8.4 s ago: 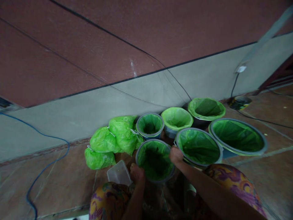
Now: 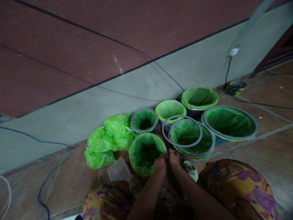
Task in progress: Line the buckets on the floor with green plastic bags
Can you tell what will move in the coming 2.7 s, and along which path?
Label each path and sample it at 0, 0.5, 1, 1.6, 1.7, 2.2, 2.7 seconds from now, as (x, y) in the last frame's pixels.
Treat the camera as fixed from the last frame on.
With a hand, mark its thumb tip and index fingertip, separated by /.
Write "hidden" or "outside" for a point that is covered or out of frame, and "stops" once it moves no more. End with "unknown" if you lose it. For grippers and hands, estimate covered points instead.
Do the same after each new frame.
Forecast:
gray bucket rim ring: (183, 131) (183, 133) (145, 150) (146, 155) (147, 154) stops
left hand: (163, 160)/(164, 158) (161, 167)/(156, 156) (114, 157)/(122, 158) (128, 162)/(130, 162) (129, 162)/(131, 160) (132, 159)/(133, 159) (131, 159)/(133, 157)
right hand: (169, 149)/(169, 153) (173, 144)/(172, 144) (160, 163)/(160, 167) (161, 159)/(164, 164) (163, 158)/(165, 162) (166, 155)/(167, 155) (166, 155)/(168, 147)

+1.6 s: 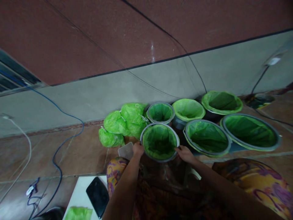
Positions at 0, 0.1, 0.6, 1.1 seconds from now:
right hand: (175, 148)/(177, 153) (176, 148)/(179, 151) (178, 147)/(179, 147) (178, 147)/(180, 141)

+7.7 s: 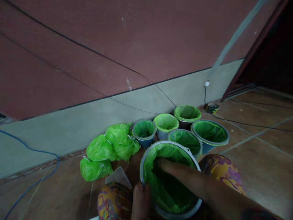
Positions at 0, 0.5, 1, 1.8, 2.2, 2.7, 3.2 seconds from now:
bucket lined with green bag: hidden (153, 159) (156, 156) (157, 150) stops

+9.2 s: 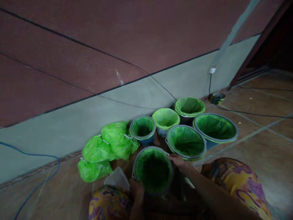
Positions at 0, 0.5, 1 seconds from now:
left hand: (138, 180)/(137, 180) (140, 174)/(139, 172) (136, 166)/(135, 163)

